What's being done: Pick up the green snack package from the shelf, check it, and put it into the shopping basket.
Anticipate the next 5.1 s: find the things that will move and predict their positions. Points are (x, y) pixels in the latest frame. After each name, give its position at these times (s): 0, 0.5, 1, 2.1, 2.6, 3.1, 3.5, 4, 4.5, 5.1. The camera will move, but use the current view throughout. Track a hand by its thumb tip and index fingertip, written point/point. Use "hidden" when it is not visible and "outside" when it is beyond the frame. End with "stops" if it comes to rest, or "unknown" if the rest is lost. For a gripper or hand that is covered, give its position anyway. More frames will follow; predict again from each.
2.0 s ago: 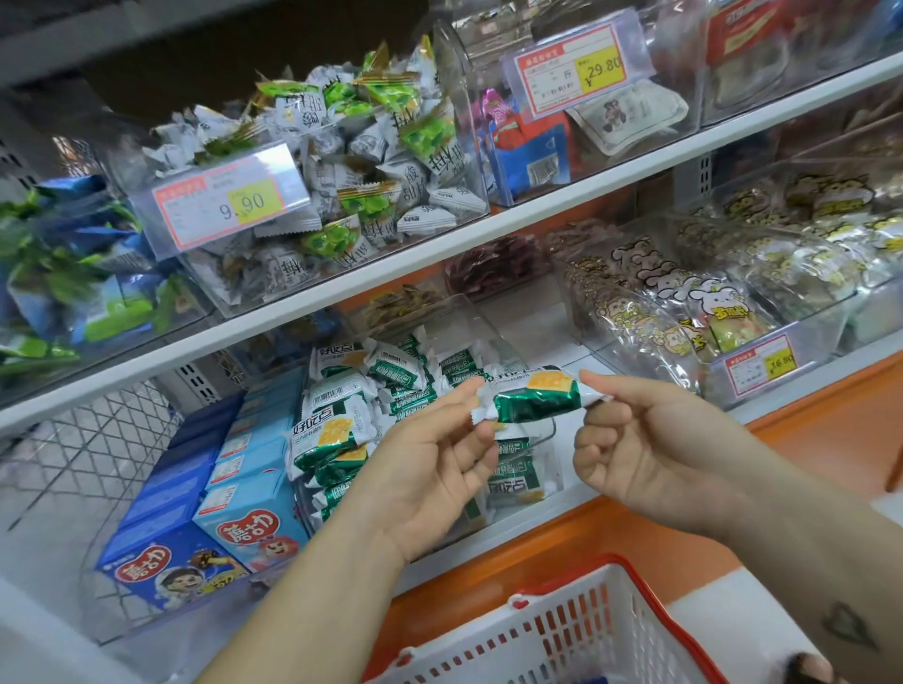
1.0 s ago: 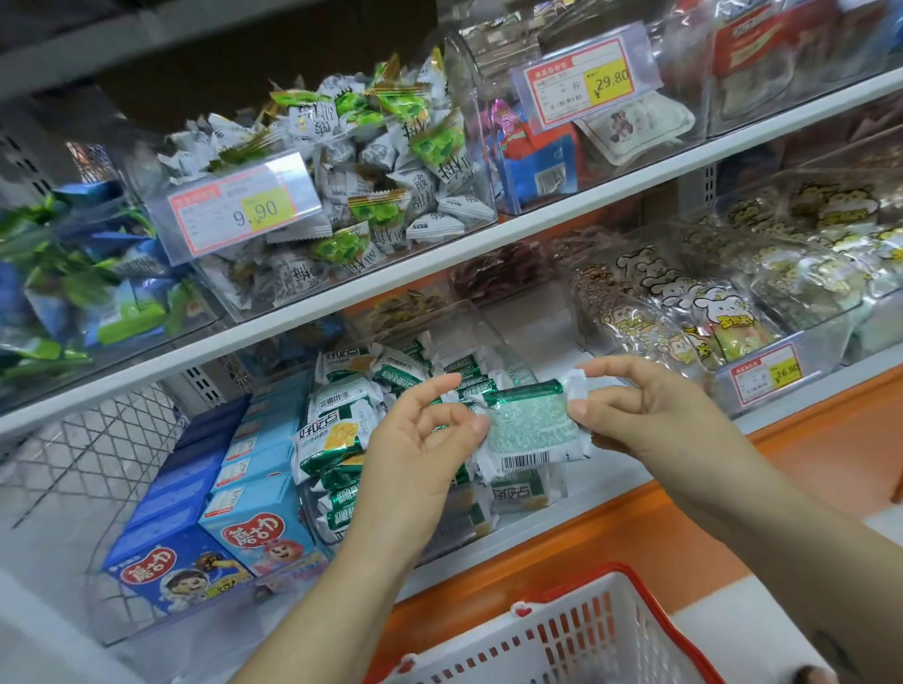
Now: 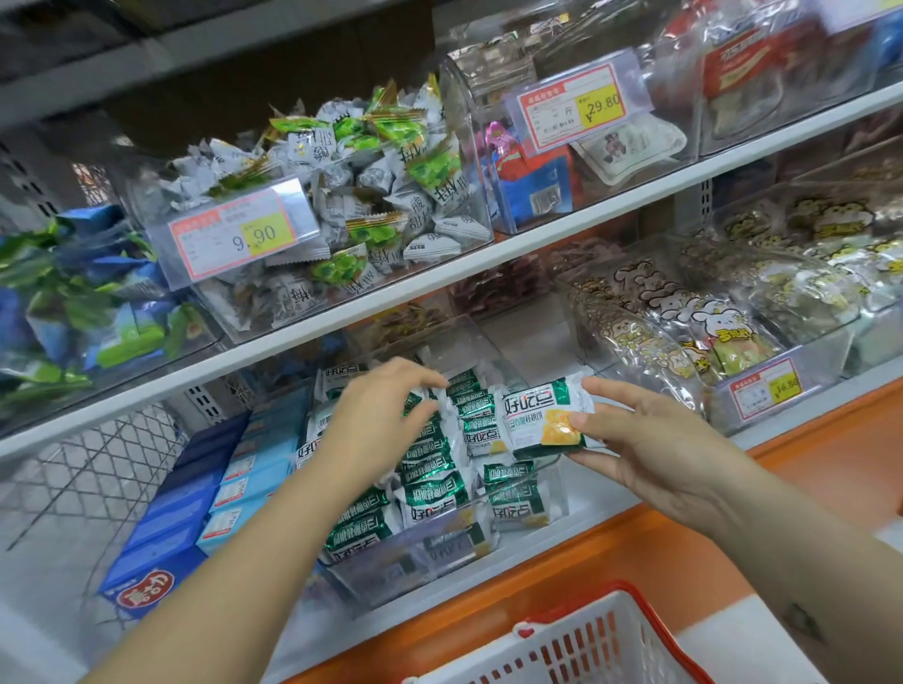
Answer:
green and white snack packet: (546, 416) (556, 401) (534, 416) (498, 415) (505, 455) (510, 456) (509, 452) (502, 451) (502, 451) hidden
green and white snack packet: hidden (413, 391) (504, 377) (473, 404) hidden hidden hidden hidden hidden hidden
green and white snack packet: hidden hidden hidden hidden hidden hidden hidden hidden (484, 410) (486, 465)
left hand: (441, 395)/(453, 378) (410, 391)/(415, 360) (494, 378)/(511, 385) (495, 426)/(489, 380) (522, 468)/(512, 417) (530, 484)/(514, 417) (516, 482)/(510, 425) (497, 401)/(498, 387) (493, 398)/(495, 387) (501, 476)/(497, 420)
right hand: (563, 417)/(567, 384) (576, 405)/(577, 371) (561, 420)/(548, 373) (572, 391)/(570, 382) (541, 435)/(541, 416) (540, 446)/(539, 432) (543, 448)/(541, 436) (540, 444)/(542, 435) (540, 445)/(540, 430) (516, 460)/(526, 462)

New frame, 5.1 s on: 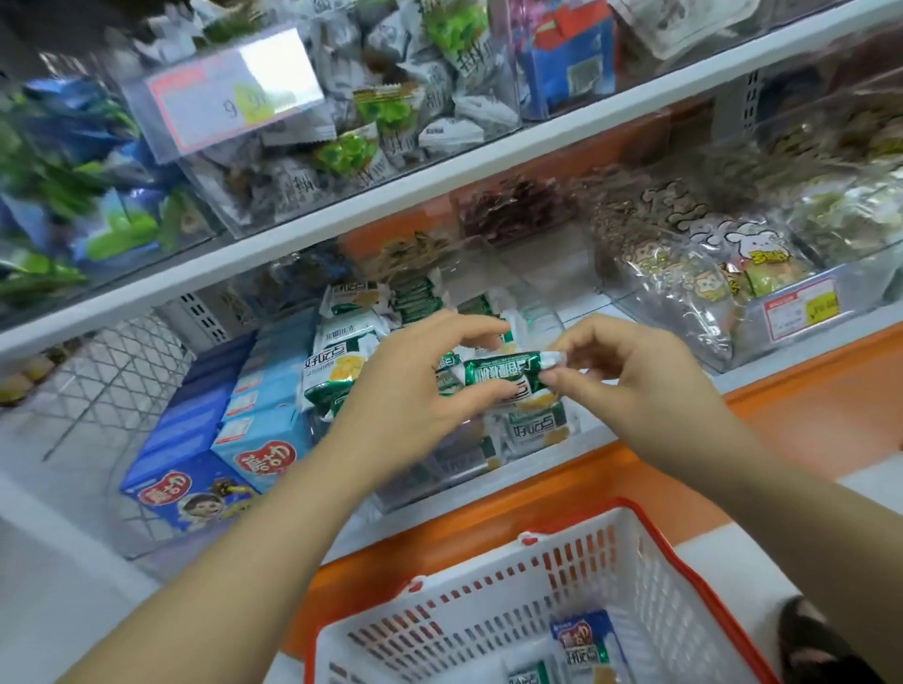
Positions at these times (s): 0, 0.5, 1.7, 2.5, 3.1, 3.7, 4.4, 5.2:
green and white snack packet: (505, 372) (447, 440) (473, 465) (443, 463) (453, 441) (533, 330) (502, 321) (500, 340)
left hand: (521, 383)/(518, 326) (397, 441)/(399, 440) (422, 485)/(429, 478) (420, 475)/(407, 461) (424, 464)/(428, 449) (517, 356)/(516, 307) (494, 332)/(483, 319) (506, 344)/(492, 329)
right hand: (537, 370)/(548, 369) (500, 445)/(523, 437) (504, 428)/(485, 442) (490, 462)/(489, 432) (497, 414)/(502, 403) (566, 297)/(548, 301) (533, 290)/(530, 282) (532, 290)/(528, 290)

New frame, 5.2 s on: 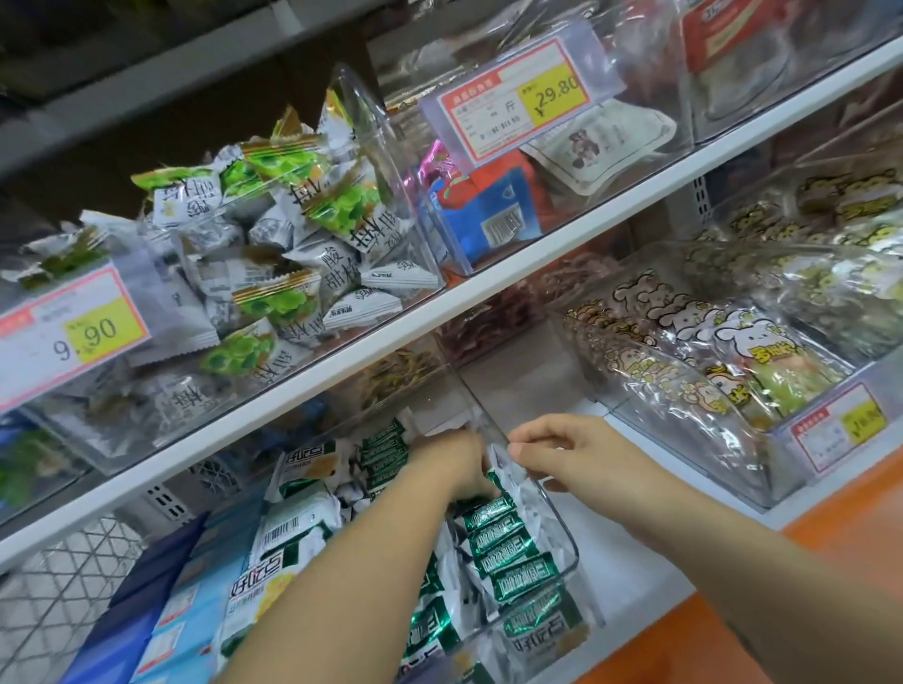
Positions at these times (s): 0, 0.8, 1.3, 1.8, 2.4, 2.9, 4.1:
green and white snack packet: (487, 487) (441, 507) (441, 507) (441, 507) hidden hidden hidden
green and white snack packet: hidden (429, 466) (385, 464) (399, 455) (417, 461) (428, 467) (405, 491)
left hand: (497, 487)/(477, 471) (461, 462)/(462, 434) (378, 485)/(362, 455) (370, 484)/(356, 465) (364, 467)/(382, 458) (375, 507)/(381, 491) (350, 486)/(344, 471)
right hand: (505, 444)/(501, 441) (459, 438)/(455, 443) (452, 446)/(472, 439) (441, 446)/(452, 440) (443, 422)/(469, 443) (459, 433)/(480, 439) (453, 458)/(454, 464)

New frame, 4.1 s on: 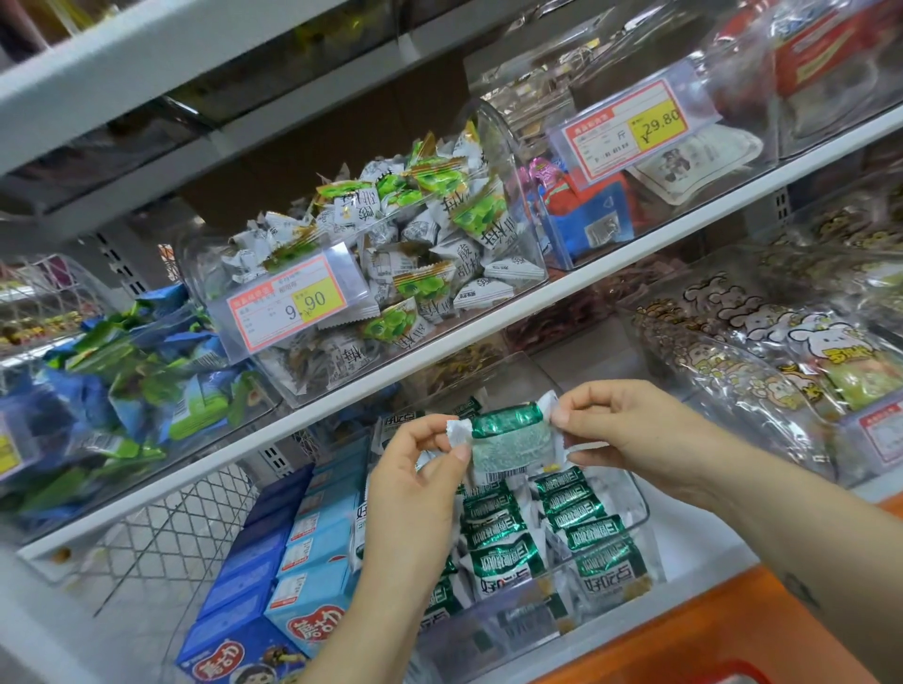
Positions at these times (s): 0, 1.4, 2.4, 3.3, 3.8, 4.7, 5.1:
green and white snack packet: (508, 441) (522, 401) (544, 457) hidden hidden hidden hidden
green and white snack packet: hidden hidden hidden (545, 441) (530, 397) (536, 415) (544, 415)
left hand: (466, 432)/(464, 420) (529, 409)/(516, 387) (552, 439)/(544, 439) (551, 412)/(558, 411) (491, 405)/(499, 400) (515, 420)/(512, 427) (509, 441)/(513, 432)
right hand: (545, 420)/(546, 425) (582, 411)/(574, 411) (578, 410)/(571, 416) (545, 418)/(547, 413) (570, 397)/(588, 386) (555, 379)/(572, 395) (560, 392)/(556, 399)

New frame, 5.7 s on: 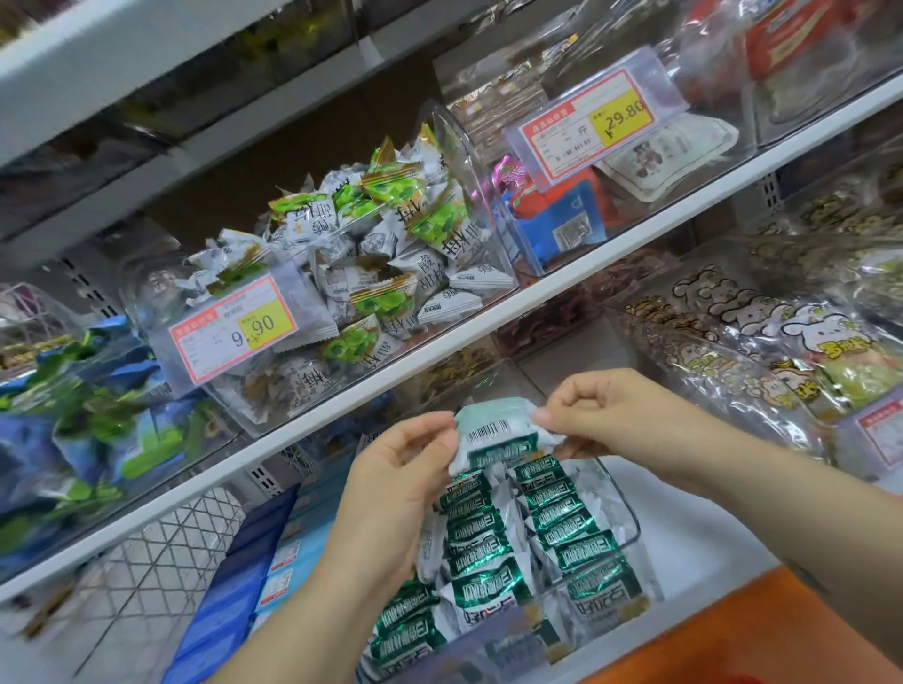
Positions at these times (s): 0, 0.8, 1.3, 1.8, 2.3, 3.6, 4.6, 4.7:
green and white snack packet: (499, 433) (524, 413) (501, 397) (526, 448) (524, 455) hidden hidden hidden
left hand: (455, 435)/(461, 418) (535, 451)/(511, 382) (500, 392)/(486, 379) (530, 450)/(524, 427) (538, 432)/(525, 432) outside outside outside
right hand: (527, 416)/(545, 428) (551, 390)/(538, 378) (589, 373)/(580, 371) (563, 420)/(553, 422) (555, 416)/(547, 420) outside outside outside

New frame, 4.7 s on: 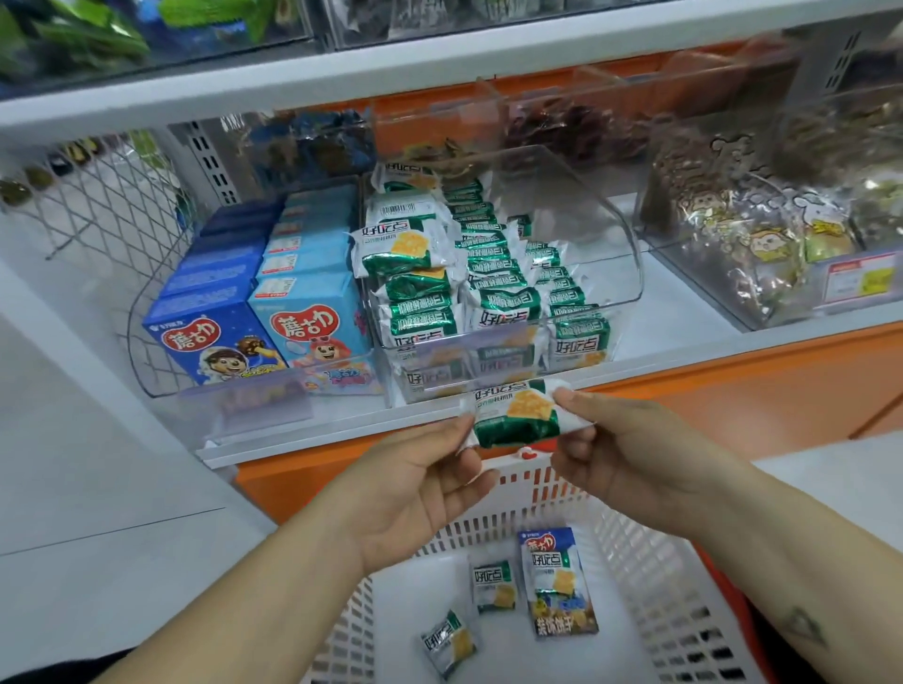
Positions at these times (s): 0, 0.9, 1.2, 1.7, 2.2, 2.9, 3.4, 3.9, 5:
green and white snack packet: (518, 415) (503, 413) (507, 410) (532, 360) (494, 238) (565, 160) (526, 207) (525, 230) (529, 240)
left hand: (478, 429)/(485, 427) (471, 414)/(460, 400) (470, 429)/(466, 422) (521, 408)/(523, 343) (518, 268)/(498, 217) (565, 168)/(549, 140) (524, 210)/(523, 193) (522, 234)/(529, 217) (531, 237)/(529, 233)
right hand: (549, 392)/(562, 408) (533, 417)/(547, 419) (532, 427)/(554, 414) (553, 328)/(550, 292) (524, 255)/(517, 217) (598, 158)/(608, 132) (583, 178)/(588, 157) (582, 181)/(586, 165) (584, 182)/(581, 167)

